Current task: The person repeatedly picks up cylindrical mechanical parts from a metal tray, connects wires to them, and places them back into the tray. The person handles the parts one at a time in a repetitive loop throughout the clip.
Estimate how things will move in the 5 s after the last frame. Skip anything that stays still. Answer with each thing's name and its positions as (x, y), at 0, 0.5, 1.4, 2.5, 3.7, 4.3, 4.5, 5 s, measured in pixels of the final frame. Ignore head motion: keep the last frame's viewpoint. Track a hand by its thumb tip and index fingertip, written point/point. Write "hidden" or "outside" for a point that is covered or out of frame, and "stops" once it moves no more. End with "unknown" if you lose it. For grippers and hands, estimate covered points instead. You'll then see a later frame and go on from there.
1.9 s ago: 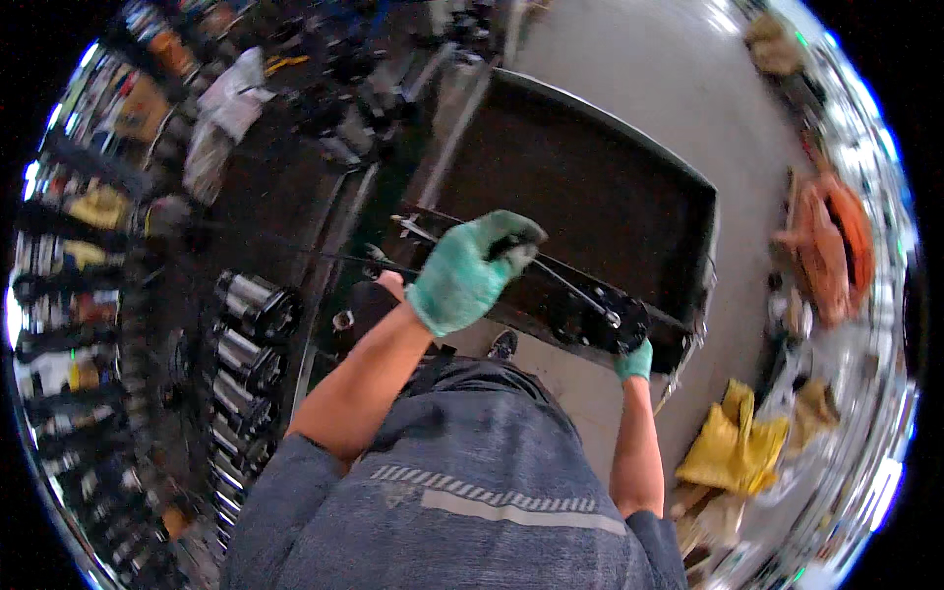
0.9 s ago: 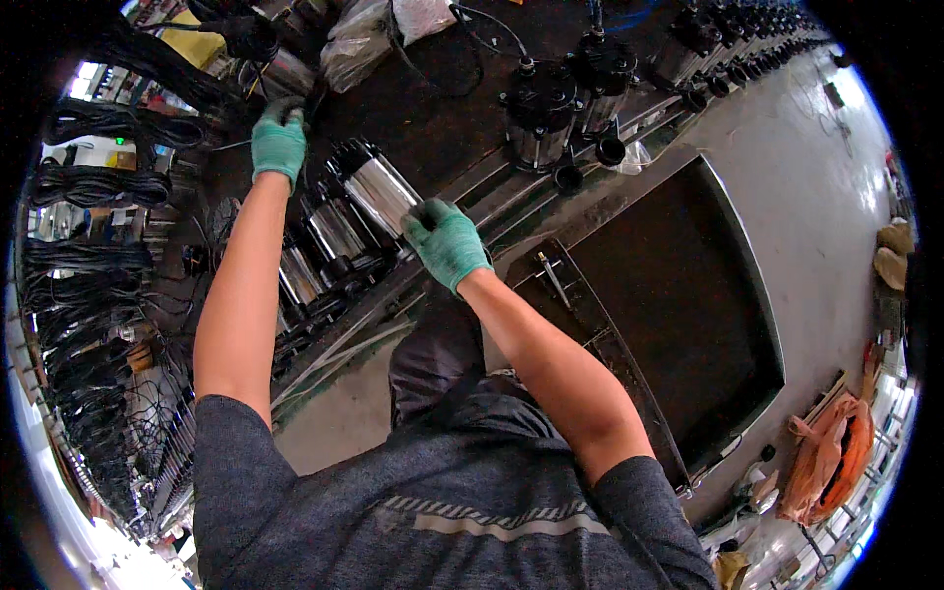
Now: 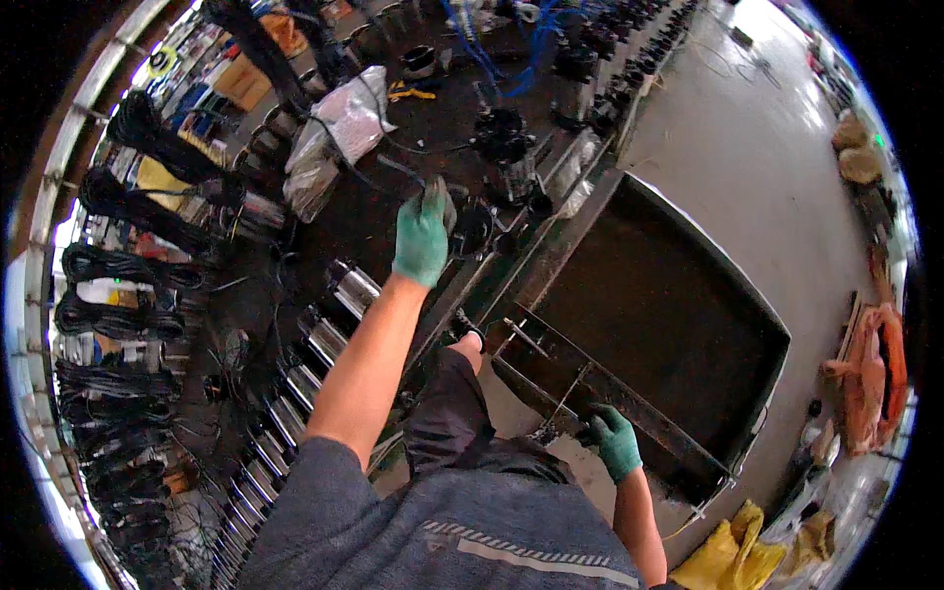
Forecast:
steel and black cylindrical pump with cable: (466, 229) (535, 371) (599, 413) (585, 396) (589, 390) stops
left hand: (430, 179)/(443, 212) (492, 321)/(502, 366) (538, 357)/(522, 364) (532, 367)/(526, 344) (563, 402)/(550, 367) (561, 399)/(546, 360) stops
right hand: (592, 417)/(588, 407) (573, 414)/(581, 373) (644, 440)/(651, 433) (689, 502)/(694, 512) (652, 463)/(656, 455) (649, 450)/(645, 444) (656, 445)/(643, 442) (653, 441)/(646, 443)

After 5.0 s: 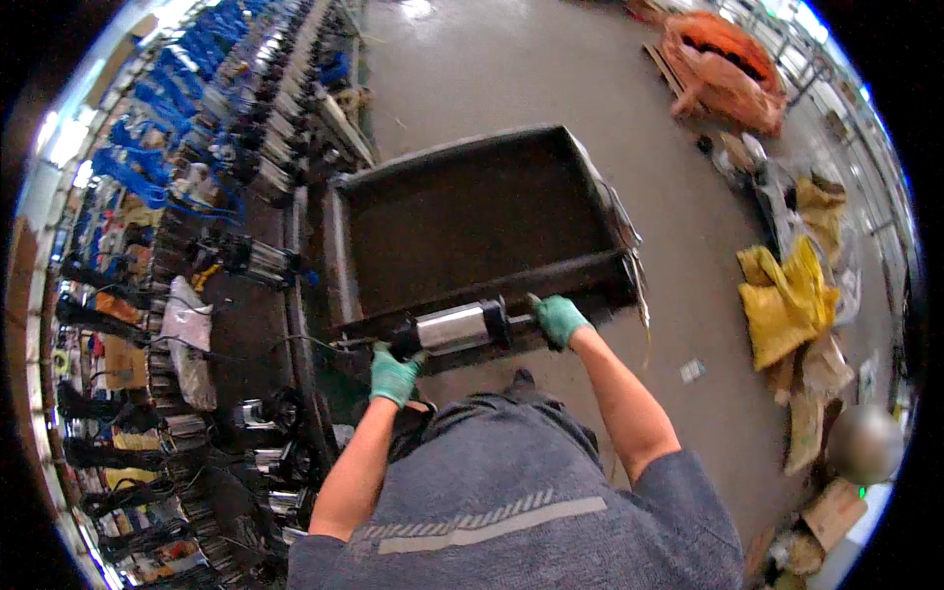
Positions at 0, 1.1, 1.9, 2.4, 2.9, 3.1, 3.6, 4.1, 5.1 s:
pneumatic ratchet wrench with air hose: (637, 285) (637, 285) (637, 285) (637, 285) (637, 285) (637, 285) (629, 275) (601, 319) (564, 337)
right hand: (527, 306)/(534, 314) (549, 313)/(537, 301) (543, 306)/(537, 304) (534, 311)/(531, 303) (532, 302)/(528, 314) (525, 304)/(527, 316) (624, 287)/(642, 285) (576, 282)/(575, 284) (549, 299)/(542, 309)

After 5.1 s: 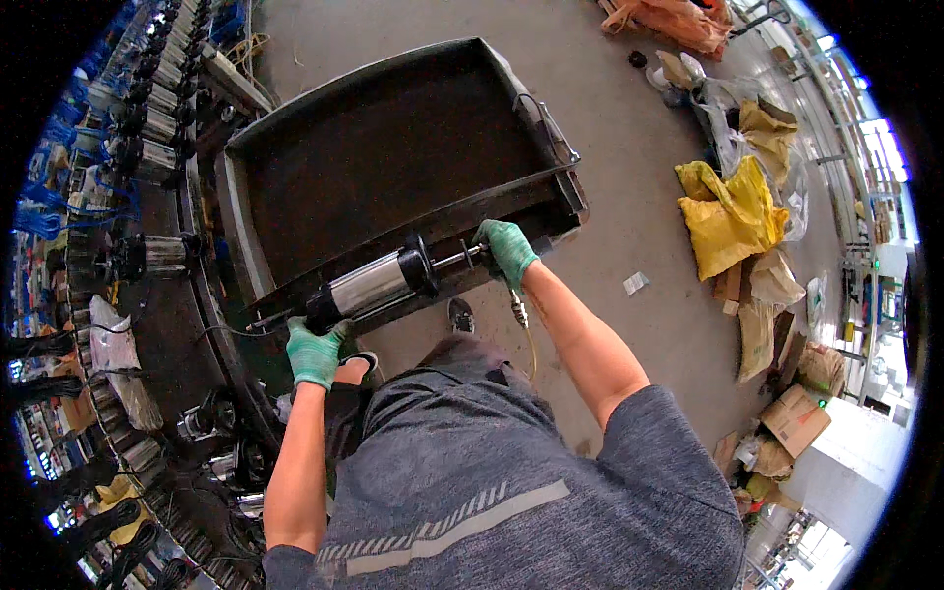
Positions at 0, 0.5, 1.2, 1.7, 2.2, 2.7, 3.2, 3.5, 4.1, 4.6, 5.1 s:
steel and black cylindrical pump with cable: (369, 286) (367, 287) (384, 284) (395, 278) (396, 276) (403, 275) (405, 276) (405, 277) (409, 278) (397, 280) (394, 281)
pneumatic ratchet wrench with air hose: (501, 273) (585, 216) (570, 200) stops
metal plug rod with cross pin: (268, 320) (268, 320) (268, 320) (277, 316) (278, 326) (308, 324) (304, 323) (295, 327) (314, 322) (311, 317) (298, 321)
left hand: (346, 324)/(307, 314) (345, 323)/(312, 313) (320, 322)/(299, 314) (276, 326)/(270, 308) (272, 323)/(275, 325) (298, 320)/(309, 330) (305, 330)/(307, 312) (294, 329)/(305, 313) (313, 332)/(309, 318) (308, 327)/(300, 308) (298, 323)/(300, 307)
right hand: (480, 231)/(473, 243) (571, 195)/(573, 188) (461, 202)/(468, 188) (397, 241)/(405, 234) (398, 237)/(407, 231) (403, 235)/(411, 228) (404, 236)/(413, 230) (404, 236)/(413, 230) (407, 239)/(416, 235) (399, 242)/(412, 238) (395, 242)/(408, 239)

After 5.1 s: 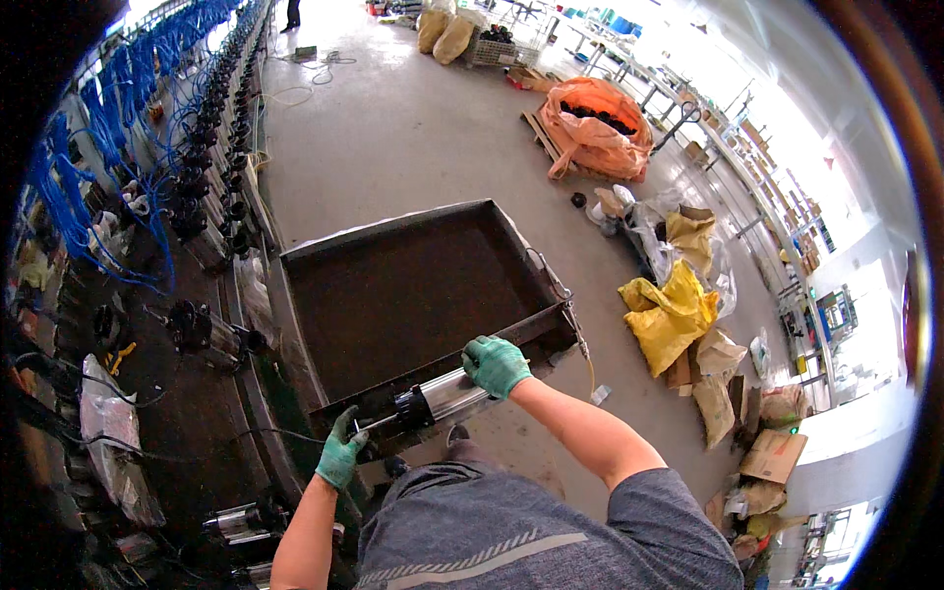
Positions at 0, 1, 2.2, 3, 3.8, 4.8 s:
pneumatic ratchet wrench with air hose: (575, 326) (575, 326) (575, 326) (575, 326) (575, 326) (435, 401)
metal plug rod with cross pin: (375, 423) (379, 420) (387, 420) (386, 421) (358, 433) (369, 427)
left hand: (365, 428)/(363, 415) (366, 428)/(359, 418) (379, 427)/(378, 422) (380, 425)/(370, 439) (331, 444)/(330, 441) (415, 371)/(414, 363)
right hand: (466, 356)/(472, 355) (471, 353)/(474, 349) (477, 352)/(482, 350) (472, 354)/(476, 349) (544, 329)/(545, 322) (458, 434)/(440, 410)

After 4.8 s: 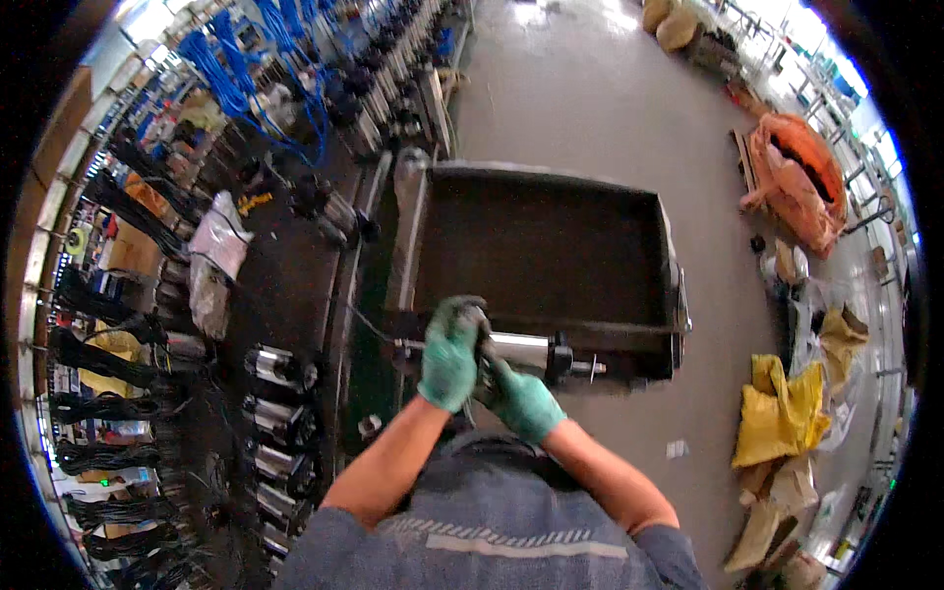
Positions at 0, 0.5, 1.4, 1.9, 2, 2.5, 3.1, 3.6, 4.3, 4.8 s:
steel and black cylindrical pump with cable: (519, 354) (516, 357) (514, 361) (507, 359) (506, 356) (506, 356) (506, 356) (514, 358) (554, 274) (526, 277)
pneumatic ratchet wrench with air hose: (481, 354) (382, 372) (388, 372) (384, 363) (395, 358) (646, 369) (675, 363) (674, 340) stops
left hand: (467, 314)/(474, 307) (381, 327)/(384, 341) (402, 332)/(403, 346) (386, 327)/(391, 336) (382, 307)/(390, 313) (581, 332)/(583, 317) (352, 319)/(350, 299) (365, 341)/(362, 336) (441, 298)/(437, 296) (437, 295)/(429, 299)
right hand: (488, 396)/(485, 365) (555, 335)/(558, 328) (548, 340)/(550, 331) (543, 345)/(546, 330) (541, 351)/(542, 332) (639, 411)/(646, 394) (677, 387)/(683, 373) (554, 360)/(557, 349) (585, 267)/(590, 251) (557, 276)/(562, 259)

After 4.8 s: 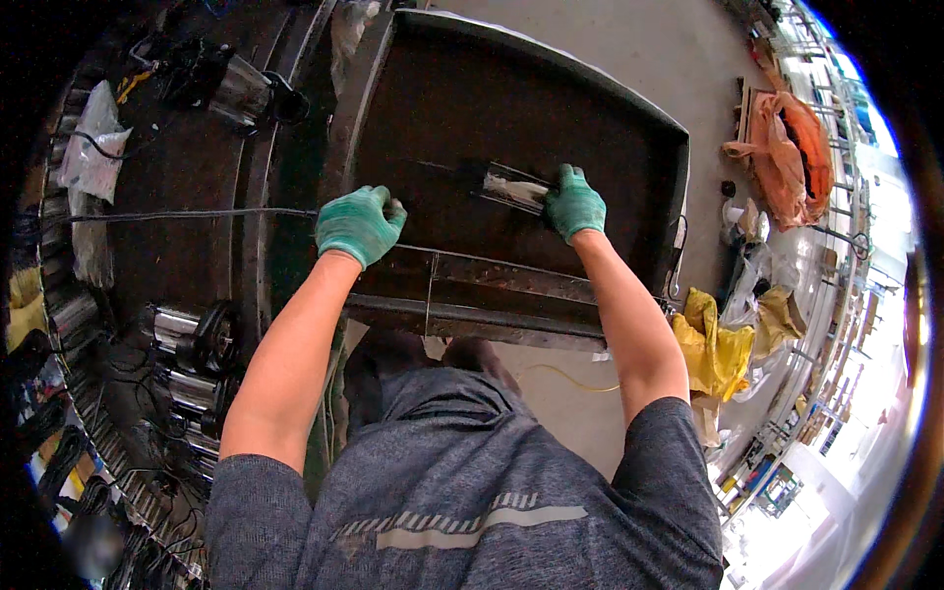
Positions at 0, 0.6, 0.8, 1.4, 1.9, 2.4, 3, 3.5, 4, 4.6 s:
left hand: (393, 203)/(380, 206) (384, 199)/(369, 202) (380, 197)/(364, 200) (374, 193)/(359, 198) (373, 195)/(356, 198) (372, 194)/(355, 198) (371, 195)/(355, 195) (373, 195)/(359, 200) (370, 194)/(354, 197) (368, 194)/(353, 193)
right hand: (551, 192)/(561, 171) (640, 246)/(641, 243) (633, 240)/(634, 245) stops

